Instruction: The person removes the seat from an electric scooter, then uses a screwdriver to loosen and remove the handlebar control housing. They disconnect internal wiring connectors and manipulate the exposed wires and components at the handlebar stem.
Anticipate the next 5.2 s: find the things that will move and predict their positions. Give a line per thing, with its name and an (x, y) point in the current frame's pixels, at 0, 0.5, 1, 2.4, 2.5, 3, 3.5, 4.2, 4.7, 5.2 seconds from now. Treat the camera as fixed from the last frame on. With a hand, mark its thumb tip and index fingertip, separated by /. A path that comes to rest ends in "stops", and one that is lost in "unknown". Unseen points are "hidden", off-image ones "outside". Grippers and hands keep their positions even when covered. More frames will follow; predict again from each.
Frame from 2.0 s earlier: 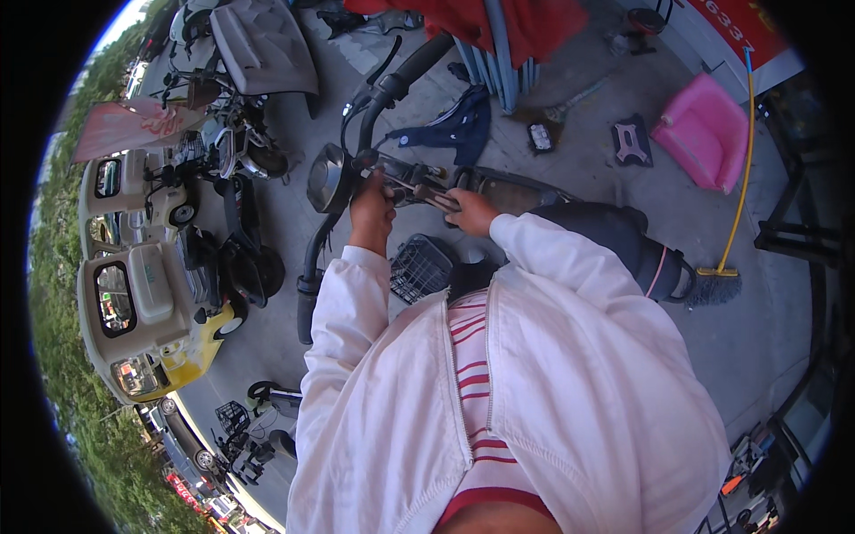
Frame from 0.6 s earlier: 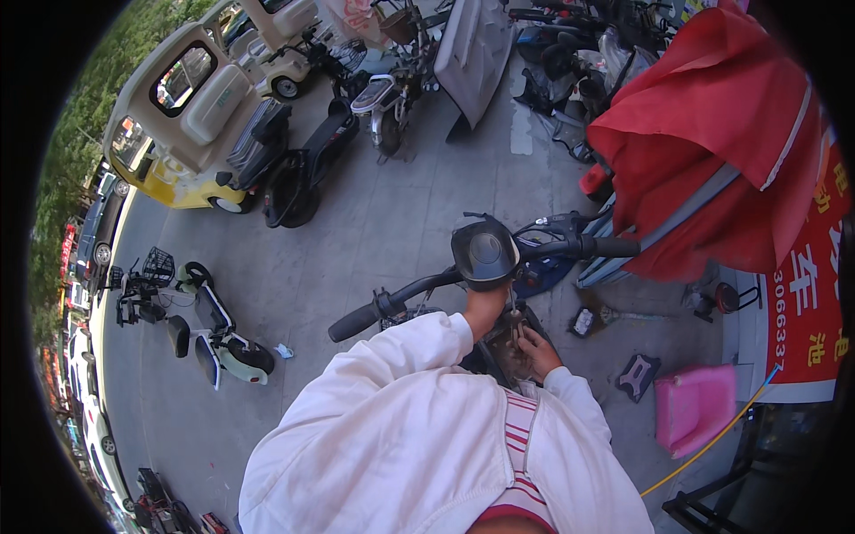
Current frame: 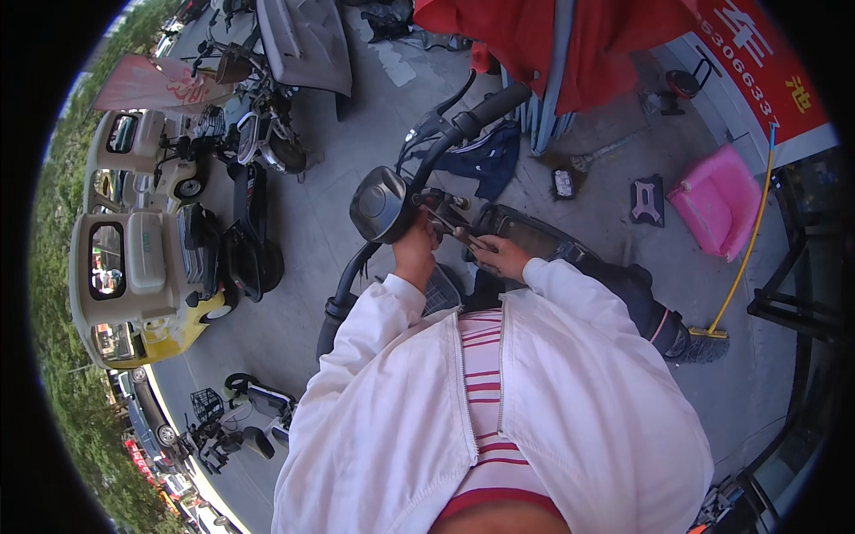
right hand: (475, 253)/(473, 247) (478, 249)/(477, 231) (477, 261)/(489, 240) (479, 260)/(491, 242) (478, 262)/(492, 244) (477, 261)/(485, 241) (472, 262)/(480, 249) (479, 261)/(492, 243) stops

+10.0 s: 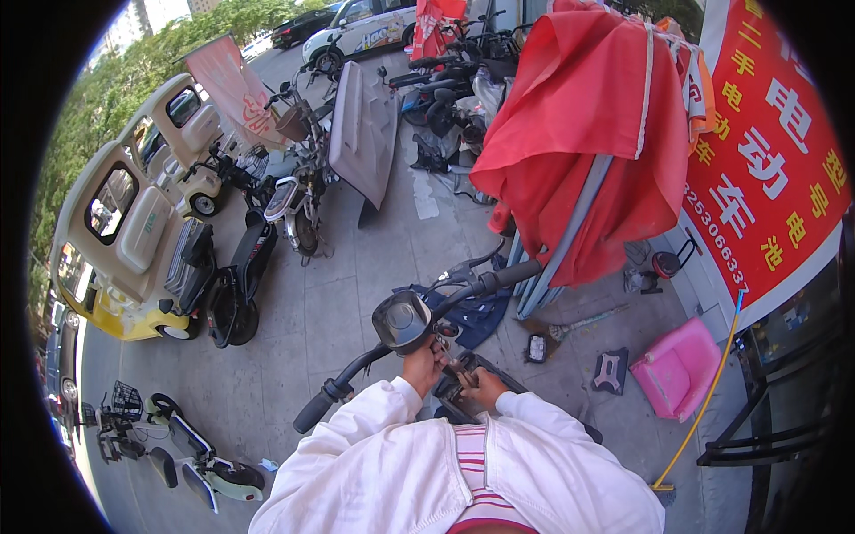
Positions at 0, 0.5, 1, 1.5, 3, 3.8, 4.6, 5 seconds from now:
screwdriver: (458, 371) (459, 371) (460, 371) (459, 372) (461, 371) (460, 372) (489, 388) (507, 389)
left hand: (431, 331)/(441, 334) (431, 332)/(440, 335) (433, 332)/(437, 336) (434, 331)/(442, 334) (433, 333)/(439, 334) (434, 331)/(440, 332) (449, 350)/(455, 347) (422, 362)/(434, 377)
right hand: (462, 396)/(474, 382) (462, 393)/(475, 379) (460, 397)/(472, 380) (457, 397)/(469, 382) (462, 394)/(470, 381) (462, 394)/(476, 381) (481, 401)/(486, 389) (493, 400)/(496, 401)

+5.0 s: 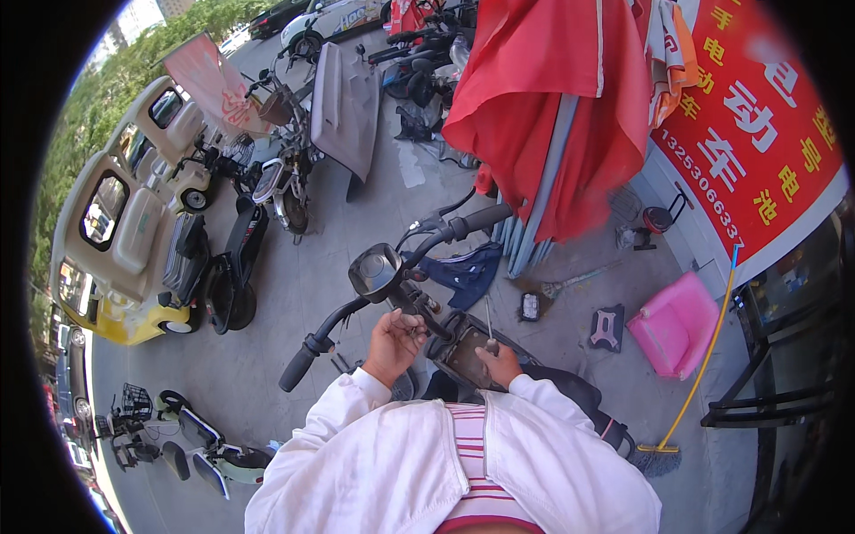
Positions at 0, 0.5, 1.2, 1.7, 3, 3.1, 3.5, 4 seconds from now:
screwdriver: (492, 340) (443, 299) (422, 296) (424, 295) (395, 300) (396, 300) (403, 308) (424, 282)
left hand: (397, 310)/(409, 324) (391, 293)/(375, 252) (378, 284)/(383, 244) (375, 281)/(379, 246) (373, 279)/(378, 245) (372, 279)/(378, 245) (367, 282)/(373, 253) (369, 285)/(366, 258)
right hand: (478, 352)/(482, 353) (435, 289)/(434, 286) (407, 277)/(404, 282) (409, 279)/(408, 279) (374, 294)/(381, 305) (375, 296)/(380, 306) (383, 306)/(385, 315) (405, 277)/(409, 288)

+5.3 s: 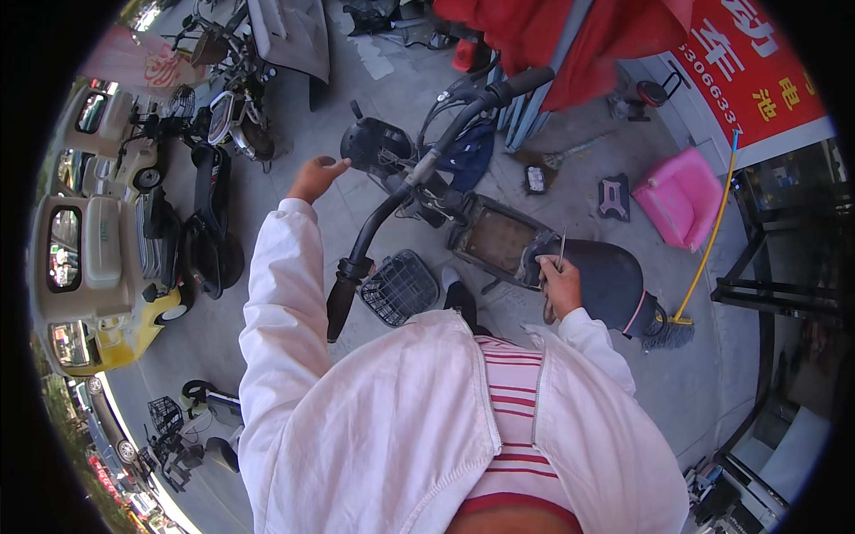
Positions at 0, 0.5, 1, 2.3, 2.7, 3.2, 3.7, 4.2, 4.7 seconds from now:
screwdriver: (558, 267) (526, 284) (472, 316) (310, 256) (324, 187) (350, 187) (355, 155) (365, 155) (358, 167)
black display and control housing: (374, 146) (374, 146) (374, 146) (374, 146) (374, 146) (374, 146) (384, 139) (402, 138) (411, 150)
left hand: (345, 159)/(331, 162) (270, 394)/(264, 384) (290, 436)/(278, 421) (182, 350)/(186, 347) (152, 209)/(157, 208) (276, 72)/(283, 85) (389, 133)/(391, 143) (397, 134)/(412, 145) (400, 138)/(417, 156)
right hand: (545, 259)/(539, 261) (510, 279)/(509, 282) (459, 306)/(458, 306) (300, 260)/(306, 250) (308, 187)/(318, 180) (342, 175)/(370, 179) (348, 158)/(370, 155) (356, 151)/(373, 156) (357, 153)/(361, 163)

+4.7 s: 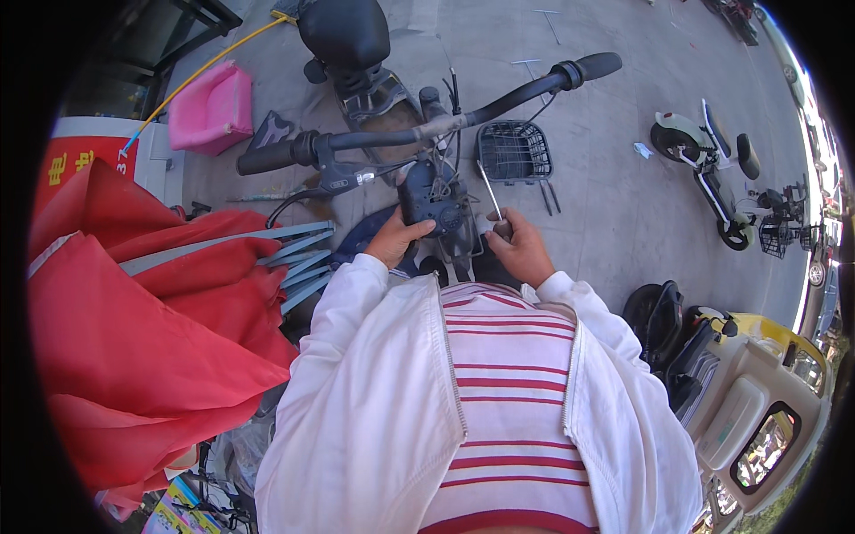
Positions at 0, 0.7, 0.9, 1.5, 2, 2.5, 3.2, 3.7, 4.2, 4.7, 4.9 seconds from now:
screwdriver: (497, 216) (443, 201) (455, 206) (481, 193) (456, 193) (449, 181) (462, 176) (427, 195) (426, 190) (418, 185) (417, 186)
black display and control housing: (432, 198) (435, 200) (440, 205) (438, 206) (416, 212) (412, 216) (413, 228) (410, 236) (417, 232) stops
left hand: (435, 221)/(428, 202) (409, 191)/(428, 204) (426, 187)/(423, 194) (422, 202)/(421, 197) (413, 218)/(407, 206) (372, 190)/(400, 189) (375, 203)/(405, 194) (367, 206)/(407, 199) (380, 198)/(412, 190) (376, 202)/(409, 192) (374, 200)/(409, 192)
right hand: (489, 232)/(491, 220) (440, 219)/(444, 190) (452, 227)/(452, 203) (473, 207)/(470, 201) (452, 209)/(445, 192) (442, 203)/(434, 180) (441, 195)/(439, 173) (432, 217)/(422, 202) (439, 215)/(433, 205) (437, 208)/(430, 199) (436, 206)/(431, 198)

